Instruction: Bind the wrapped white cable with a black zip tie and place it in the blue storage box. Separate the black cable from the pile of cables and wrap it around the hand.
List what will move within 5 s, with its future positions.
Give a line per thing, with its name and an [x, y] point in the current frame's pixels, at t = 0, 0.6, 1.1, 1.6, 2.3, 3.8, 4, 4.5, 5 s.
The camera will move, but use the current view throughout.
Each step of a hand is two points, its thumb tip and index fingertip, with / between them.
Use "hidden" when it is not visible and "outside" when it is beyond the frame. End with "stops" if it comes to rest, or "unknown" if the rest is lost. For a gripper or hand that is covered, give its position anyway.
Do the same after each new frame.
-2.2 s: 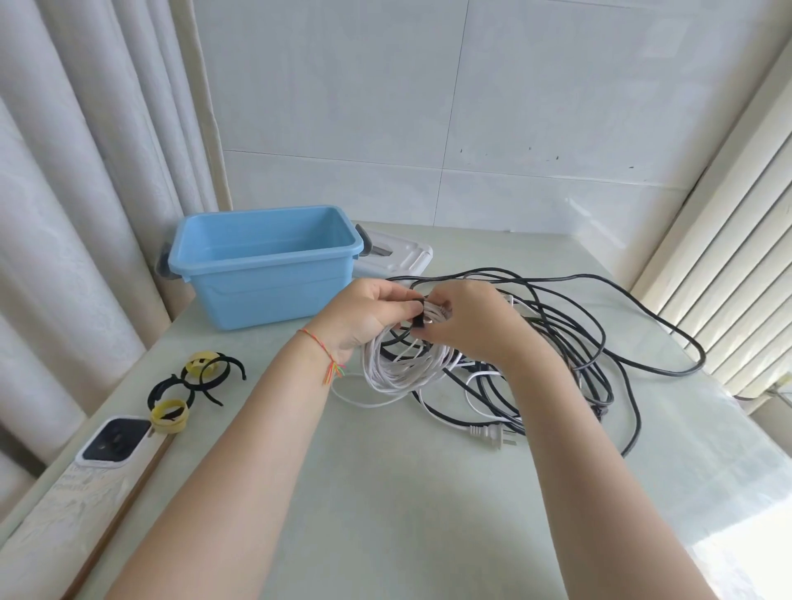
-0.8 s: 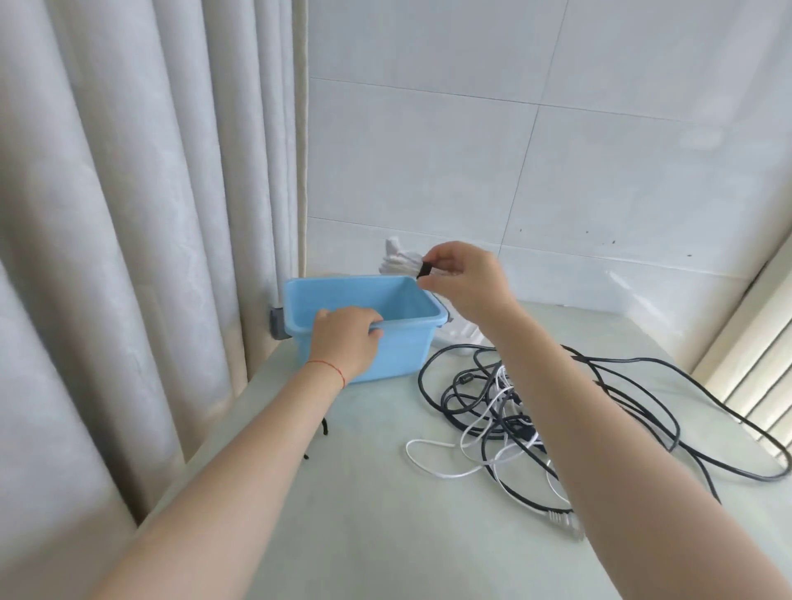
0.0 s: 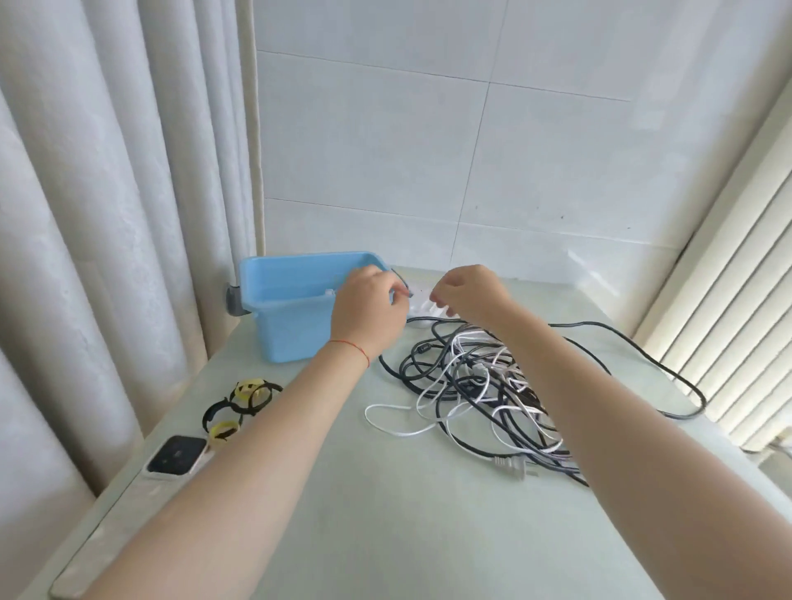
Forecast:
long black cable: [507, 390] [572, 383] [541, 340] [557, 338] [507, 334] [625, 348] [620, 352] [656, 327] [661, 363]
left hand: [393, 293]/[402, 295] [461, 430]/[472, 420] [434, 291]/[443, 307] [541, 330]/[533, 337] [432, 272]/[444, 287] [576, 299]/[583, 321] [580, 280]/[593, 301] [614, 372]/[620, 381] [594, 353]/[583, 351]
right hand: [440, 294]/[433, 304] [490, 432]/[497, 423] [574, 322]/[578, 355] [560, 278]/[550, 277] [531, 381]/[534, 345] [597, 300]/[582, 327] [565, 384]/[593, 408] [711, 255]/[694, 274] [572, 321]/[574, 343]

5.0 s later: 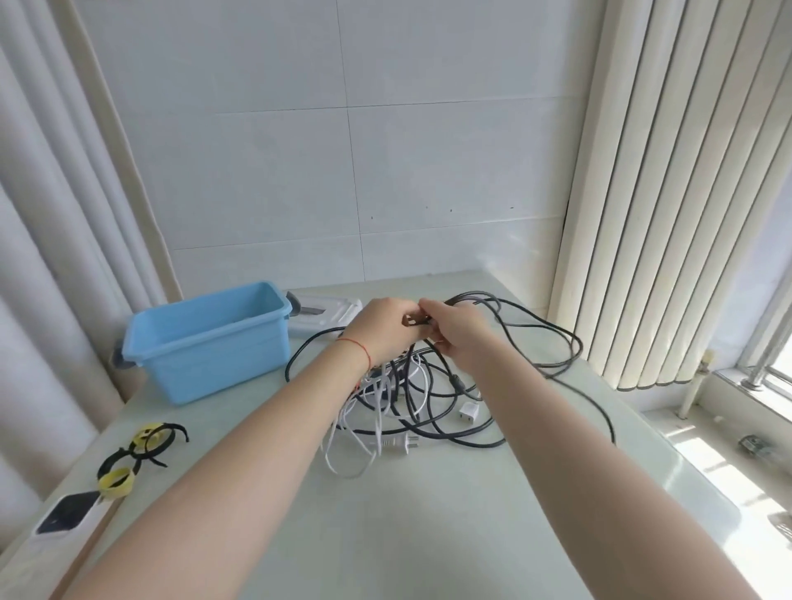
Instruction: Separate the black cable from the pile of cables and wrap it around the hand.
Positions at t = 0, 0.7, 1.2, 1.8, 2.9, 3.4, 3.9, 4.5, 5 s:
long black cable: [489, 322] [433, 303] [411, 316] [438, 315] [478, 295] [502, 312] [432, 321] [427, 317] [415, 322]
tangle of white and black cables: [381, 396] [355, 391] [351, 406] [370, 401] [370, 401] [370, 403] [359, 406] stops
left hand: [431, 326]/[426, 327] [324, 310]/[327, 303] [392, 375]/[400, 355] [298, 312]/[308, 322] [427, 301]/[427, 310] [366, 355]/[350, 379] [361, 309]/[350, 330] [336, 299]/[314, 327] [326, 308]/[309, 324]
right hand: [418, 303]/[422, 321] [468, 247]/[463, 254] [439, 255]/[434, 252] [474, 284]/[472, 280] [400, 281]/[396, 295] [552, 250]/[532, 262] [422, 332]/[432, 347] [471, 284]/[462, 290] [468, 288]/[454, 278]

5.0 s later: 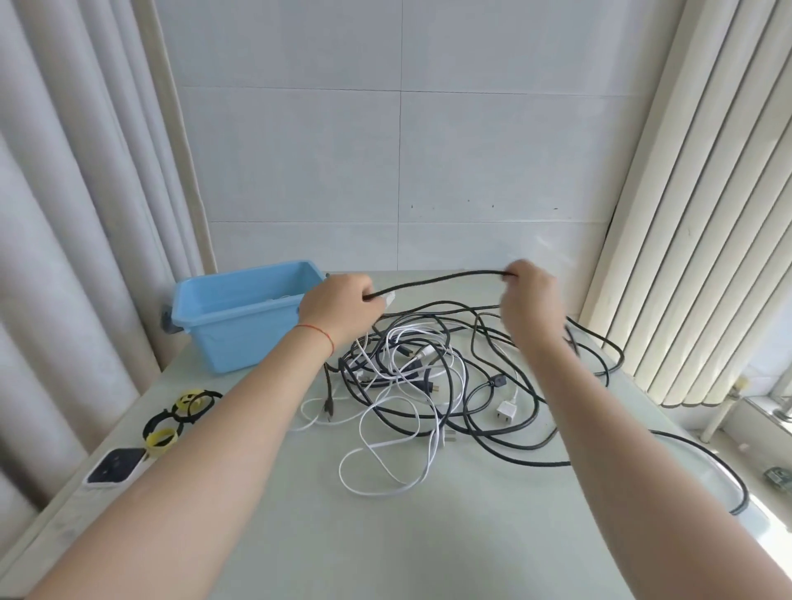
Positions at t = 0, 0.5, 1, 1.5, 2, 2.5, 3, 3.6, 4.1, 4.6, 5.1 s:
long black cable: [464, 315] [461, 323] [444, 330] [423, 341] [423, 330] [425, 329] [420, 326] [412, 324] [427, 334] [390, 314] [392, 333]
left hand: [375, 293]/[359, 307] [408, 274]/[401, 296] [389, 238]/[410, 238] [401, 317]/[390, 364] [388, 299]/[362, 332] [393, 330]/[405, 334] [355, 306]/[355, 318] [378, 253]/[386, 268] [409, 318]/[390, 347] [334, 277]/[323, 312] [315, 288]/[324, 303]
right hand: [521, 286]/[505, 274] [450, 267]/[452, 276] [458, 324]/[451, 331] [423, 348]/[432, 342] [457, 318]/[455, 334] [448, 311]/[441, 328] [457, 331]/[462, 334] [431, 352]/[438, 372] [459, 328]/[448, 329] [479, 312]/[489, 307] [479, 341]/[486, 340]

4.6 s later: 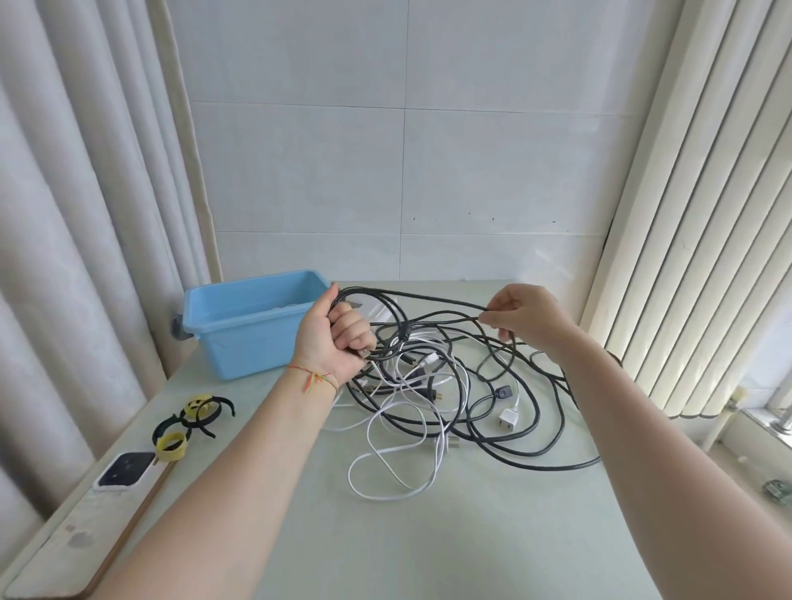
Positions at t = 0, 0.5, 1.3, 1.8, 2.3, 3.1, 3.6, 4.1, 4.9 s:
long black cable: [396, 322] [398, 341] [430, 352] [433, 360] [440, 362] [379, 313] [420, 370] [373, 329] [373, 315]
left hand: [343, 286]/[332, 319] [323, 296]/[333, 311] [420, 303]/[401, 334] [419, 311]/[407, 341] [417, 310]/[406, 342] [416, 304]/[415, 324] [443, 346]/[401, 354] [328, 300]/[330, 318] [423, 311]/[415, 339]
right hand: [482, 321]/[491, 316] [482, 349]/[489, 348] [439, 290]/[459, 318] [419, 302]/[448, 334] [425, 300]/[439, 346] [435, 362]/[440, 380] [446, 335]/[451, 334] [480, 335]/[478, 329] [425, 368]/[417, 366]

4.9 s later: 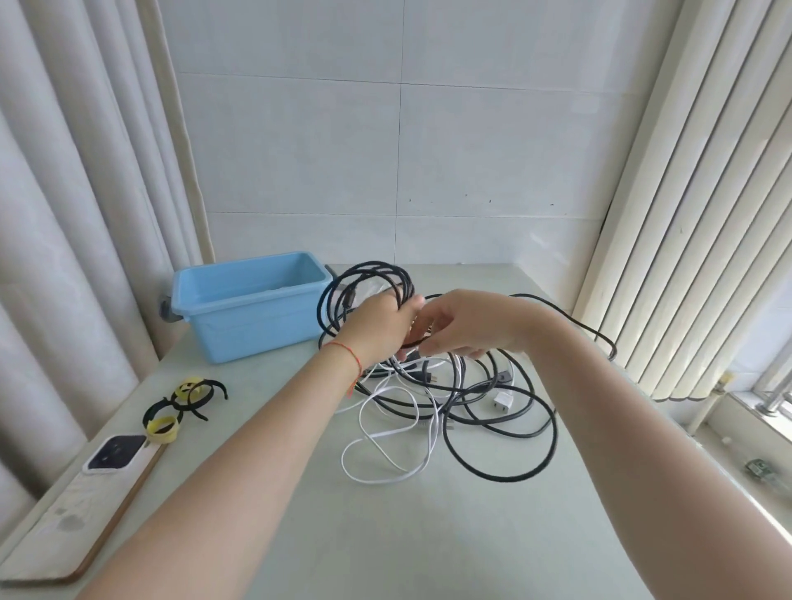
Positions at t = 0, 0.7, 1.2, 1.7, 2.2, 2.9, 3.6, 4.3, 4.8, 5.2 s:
long black cable: [368, 297] [428, 356] [418, 332] [398, 327] [363, 342] [393, 309] [362, 301] [417, 347] [434, 365] [409, 332]
left hand: [419, 293]/[411, 322] [433, 323]/[394, 329] [402, 273]/[408, 314] [367, 274]/[363, 292] [292, 300]/[299, 312] [391, 264]/[383, 291] [333, 254]/[335, 268] [420, 285]/[411, 323] [428, 301]/[415, 334] [383, 285]/[373, 312]
right hand: [421, 351]/[413, 348] [425, 311]/[410, 313] [435, 286]/[437, 312] [451, 370]/[440, 360] [598, 283]/[589, 279] [423, 301]/[426, 301] [497, 305]/[492, 308] [409, 308]/[424, 298] [409, 309]/[435, 333] [436, 316]/[473, 341]

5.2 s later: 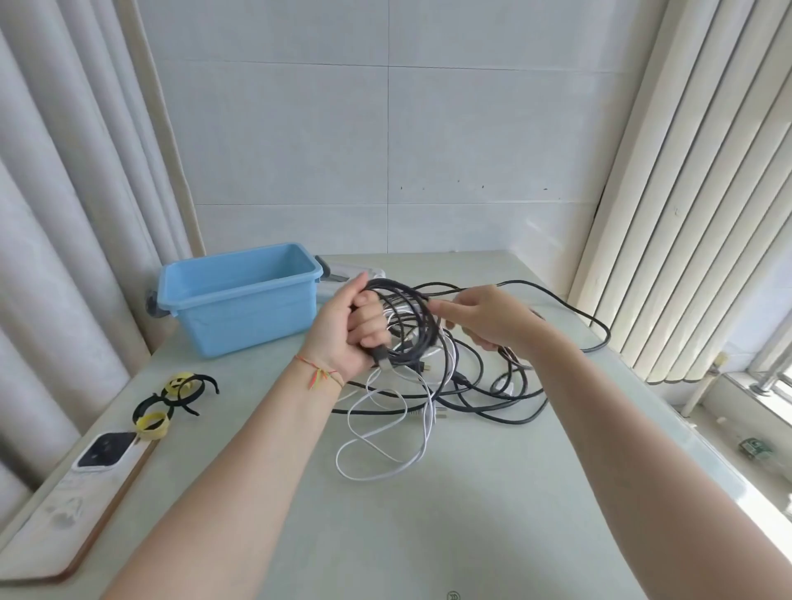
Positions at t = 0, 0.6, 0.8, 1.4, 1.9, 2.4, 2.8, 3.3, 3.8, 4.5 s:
long black cable: [398, 322] [365, 308] [385, 306] [417, 352] [402, 345] [400, 345] [410, 346] [399, 333] [406, 345] [414, 322]
left hand: [371, 274]/[361, 302] [338, 263]/[339, 292] [384, 255]/[390, 289] [437, 297]/[423, 333] [395, 307]/[391, 331] [401, 280]/[389, 320] [403, 287]/[393, 325] [377, 278]/[376, 306] [420, 293]/[423, 322] [385, 263]/[382, 297]
right hand: [426, 304]/[464, 329] [482, 329]/[479, 338] [447, 345]/[447, 363] [428, 294]/[445, 309] [546, 234]/[536, 231] [556, 250]/[559, 222] [541, 242]/[528, 204] [517, 393]/[522, 395] [444, 402]/[468, 407] [483, 312]/[490, 318]

